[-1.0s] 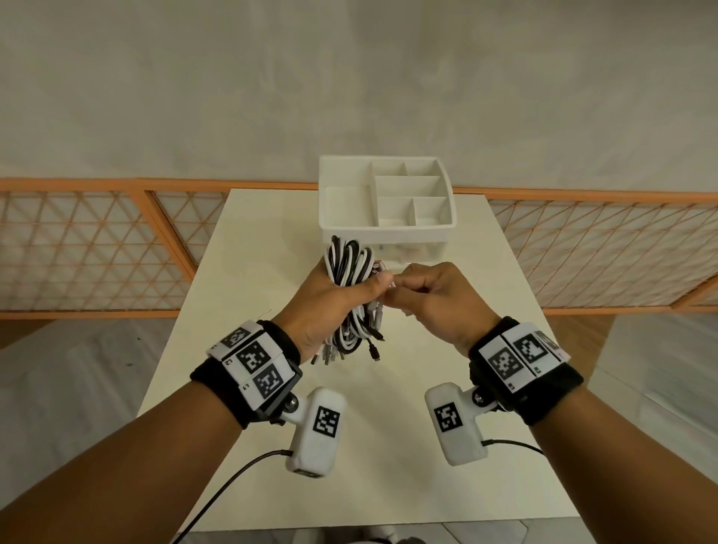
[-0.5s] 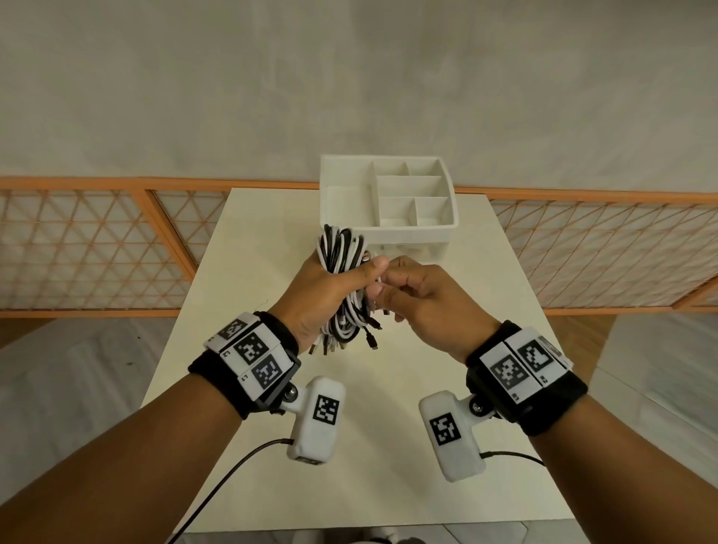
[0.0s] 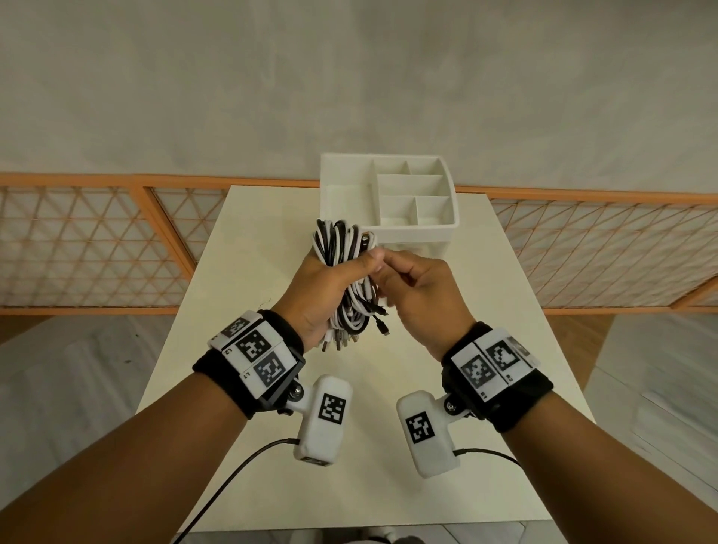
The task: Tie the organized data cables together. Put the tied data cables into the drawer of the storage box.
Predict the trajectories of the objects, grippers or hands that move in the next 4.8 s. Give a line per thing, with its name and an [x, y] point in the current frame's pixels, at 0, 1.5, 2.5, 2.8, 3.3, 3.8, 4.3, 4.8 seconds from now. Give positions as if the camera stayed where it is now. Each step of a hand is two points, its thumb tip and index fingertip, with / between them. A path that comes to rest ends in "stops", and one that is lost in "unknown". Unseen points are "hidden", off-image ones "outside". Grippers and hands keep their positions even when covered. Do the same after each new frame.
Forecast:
bundle of black and white data cables: [347, 279] [351, 282] [345, 270] [358, 270] [356, 281] [358, 287] [376, 311] [441, 292]
left hand: [379, 252]/[378, 252] [387, 267]/[378, 279] [368, 276]/[378, 256] [382, 287]/[384, 285] [376, 296]/[378, 281] [377, 304]/[383, 289] [399, 330]/[393, 326] [392, 278]/[393, 277]
right hand: [376, 260]/[362, 269] [376, 280]/[371, 291] [329, 327]/[352, 228] [349, 320]/[357, 240] [335, 323]/[360, 250] [346, 328]/[359, 265] [356, 344]/[376, 299] [426, 306]/[440, 277]

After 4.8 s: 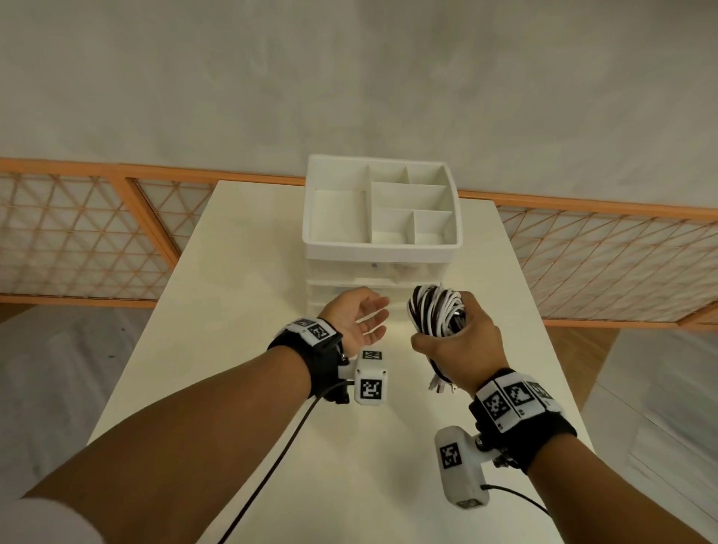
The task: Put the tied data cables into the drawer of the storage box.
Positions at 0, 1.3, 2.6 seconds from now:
bundle of black and white data cables: [438, 323] [369, 292] [385, 327]
clear plastic storage box drawer: [379, 307] [362, 344] [377, 331]
left hand: [383, 301]/[384, 300] [361, 375]/[361, 349] [365, 337]/[372, 319]
right hand: [418, 339]/[437, 306] [359, 326]/[365, 268] [397, 367]/[388, 342]

